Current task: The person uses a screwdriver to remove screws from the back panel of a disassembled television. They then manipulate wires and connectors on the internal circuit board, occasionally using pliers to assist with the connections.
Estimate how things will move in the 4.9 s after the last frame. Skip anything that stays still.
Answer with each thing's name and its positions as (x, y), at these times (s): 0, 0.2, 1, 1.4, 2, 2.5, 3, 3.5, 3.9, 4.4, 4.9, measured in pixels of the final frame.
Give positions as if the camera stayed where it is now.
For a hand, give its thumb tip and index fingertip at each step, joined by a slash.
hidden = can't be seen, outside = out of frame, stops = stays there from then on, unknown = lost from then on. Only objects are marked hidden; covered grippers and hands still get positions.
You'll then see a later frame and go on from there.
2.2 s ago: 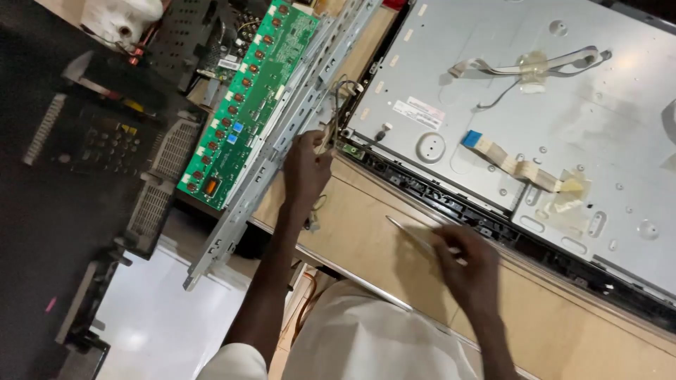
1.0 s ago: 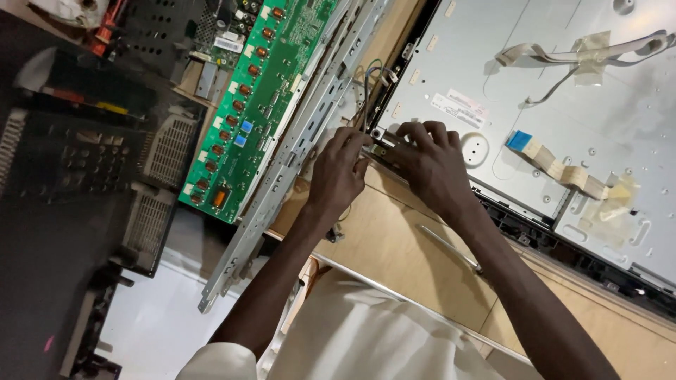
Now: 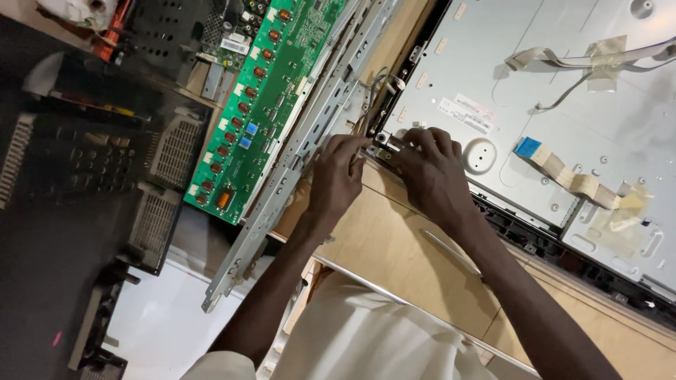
long black and clear plastic TV trim strip: (560, 266) (554, 263) (542, 242) (534, 234) (533, 228) (541, 232) (556, 234) (565, 247) (578, 256) (581, 263) (577, 265)
left hand: (361, 161)/(369, 144) (357, 161)/(363, 140) (357, 155)/(360, 133) (361, 157)/(366, 136) (367, 146)/(368, 135) (365, 155)/(369, 140) (367, 151)/(374, 134) (380, 171)/(384, 143) (494, 242)/(507, 227) (518, 249)/(532, 243) (526, 254)/(529, 246)
right hand: (395, 167)/(395, 167) (399, 167)/(395, 164) (370, 160)/(374, 146) (385, 166)/(388, 147) (400, 165)/(406, 161) (404, 175)/(400, 168) (406, 173)/(399, 168) (513, 257)/(517, 251) (568, 278)/(576, 266) (579, 280)/(581, 272) (665, 338)/(673, 335)

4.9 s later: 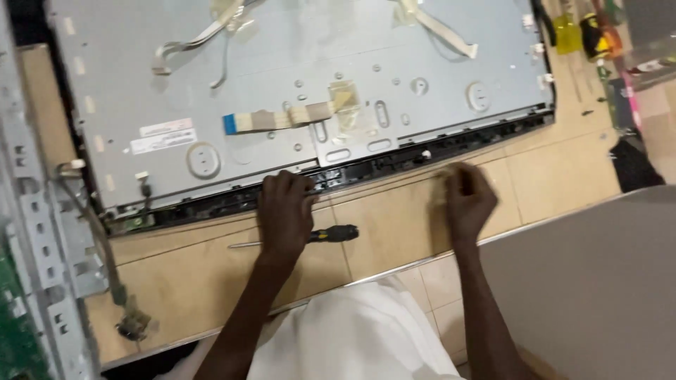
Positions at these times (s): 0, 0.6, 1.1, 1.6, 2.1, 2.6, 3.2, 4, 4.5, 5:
long black and clear plastic TV trim strip: (343, 179) (360, 184) (401, 180) (404, 178) (407, 182) (402, 181) (385, 184) (371, 181) (373, 176) (369, 175)
left hand: (316, 198)/(314, 189) (332, 199)/(322, 188) (324, 200)/(324, 189) (323, 201)/(323, 191) (326, 197)/(330, 190) (345, 192)/(337, 189) (341, 194)/(334, 188) (389, 187)/(394, 179) (392, 184)/(399, 178) (386, 191)/(389, 174)
right hand: (453, 172)/(454, 166) (569, 131)/(573, 120) (586, 120)/(573, 123) (575, 126)/(576, 127) (557, 131)/(555, 130) (515, 146)/(519, 138) (515, 146)/(512, 151) (431, 174)/(439, 164) stops

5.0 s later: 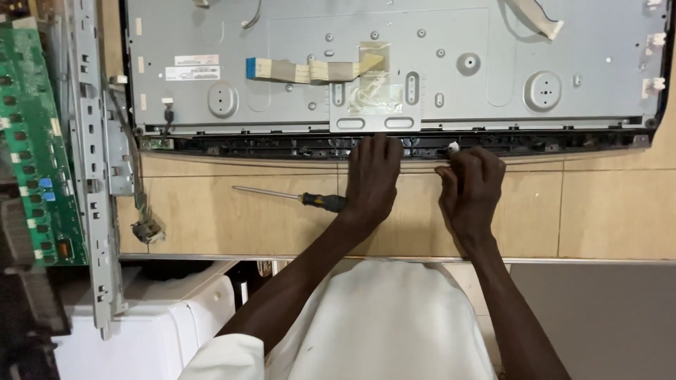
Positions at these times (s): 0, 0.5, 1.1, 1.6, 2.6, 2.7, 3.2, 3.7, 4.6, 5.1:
long black and clear plastic TV trim strip: (364, 150) (365, 151) (346, 154) (336, 158) (288, 163) stops
left hand: (392, 173)/(394, 155) (382, 179)/(393, 153) (274, 180)/(256, 158) (269, 167)/(263, 155) (141, 174)/(105, 144) (142, 172)/(112, 146) (148, 168)/(131, 145) (147, 162)/(129, 146) (137, 159)/(124, 148) (142, 156)/(126, 144)
right hand: (436, 168)/(451, 158) (431, 168)/(449, 160) (392, 189)/(404, 176) (284, 161)/(289, 141) (279, 152)/(284, 151) (280, 151)/(284, 152) (279, 153)/(283, 154) (279, 153)/(284, 154) (282, 153)/(288, 158) (284, 153)/(286, 157)

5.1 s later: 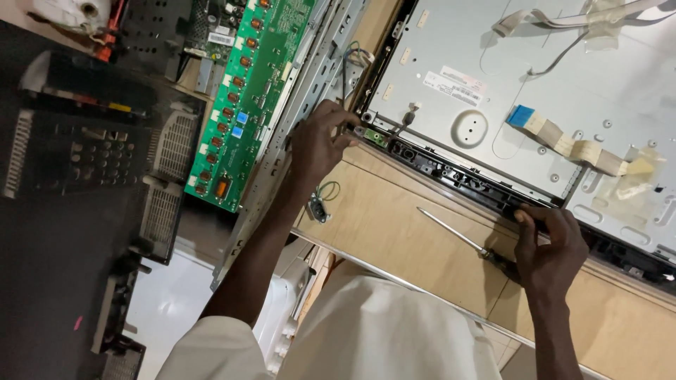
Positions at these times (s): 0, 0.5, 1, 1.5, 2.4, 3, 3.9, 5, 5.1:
long black and clear plastic TV trim strip: (551, 229) (556, 231) (564, 227) (563, 224) (566, 217) (555, 226) (552, 219) stops
left hand: (358, 140)/(357, 123) (351, 143)/(361, 129) (369, 157)/(376, 154) (381, 171)/(413, 159) (381, 174)/(411, 163) (394, 173)/(382, 160) (387, 154)/(379, 149) (382, 138)/(383, 143) (384, 137)/(383, 143)
right hand: (522, 210)/(520, 214) (522, 210)/(522, 214) (526, 208)/(524, 212) (528, 208)/(524, 212) (531, 205)/(527, 207) (523, 214)/(528, 211) (539, 210)/(545, 208) (531, 211)/(539, 208) (531, 210)/(538, 208)

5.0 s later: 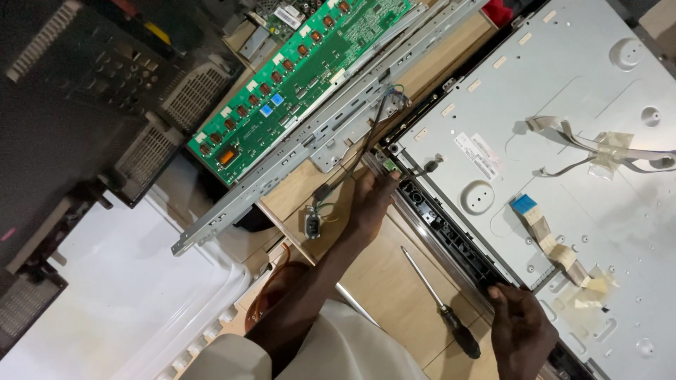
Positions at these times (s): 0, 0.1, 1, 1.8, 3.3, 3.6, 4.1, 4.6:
left hand: (394, 174)/(391, 177) (395, 173)/(391, 177) (391, 183)/(378, 187) (389, 180)/(384, 185) (385, 178)/(389, 170) (387, 180)/(391, 173) (387, 181)/(385, 178) (391, 175)/(389, 183)
right hand: (494, 288)/(500, 289) (494, 288)/(500, 289) (493, 293)/(495, 294) (488, 295)/(494, 292) (389, 190)/(390, 182) (391, 191)/(392, 184) (419, 197)/(412, 182) (431, 228)/(424, 217)

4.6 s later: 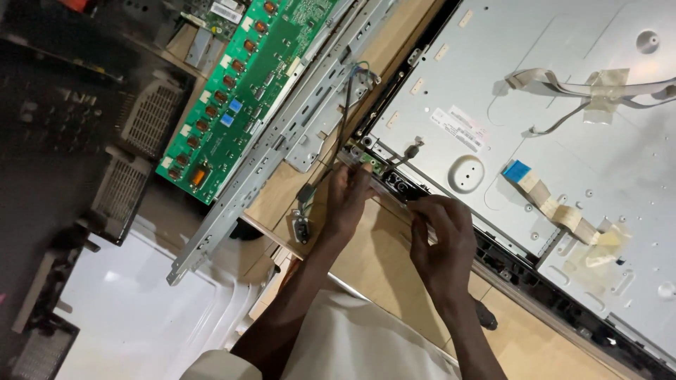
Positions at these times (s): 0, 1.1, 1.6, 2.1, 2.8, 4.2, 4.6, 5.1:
left hand: (371, 164)/(372, 171) (368, 169)/(373, 173) (366, 168)/(372, 171) (370, 167)/(376, 168) (365, 165)/(373, 162) (360, 155)/(368, 176) stops
right hand: (419, 216)/(409, 206) (387, 174)/(388, 177) (386, 180)/(387, 182) (390, 169)/(391, 171) (390, 171)/(392, 171) (389, 178)/(391, 177) stops

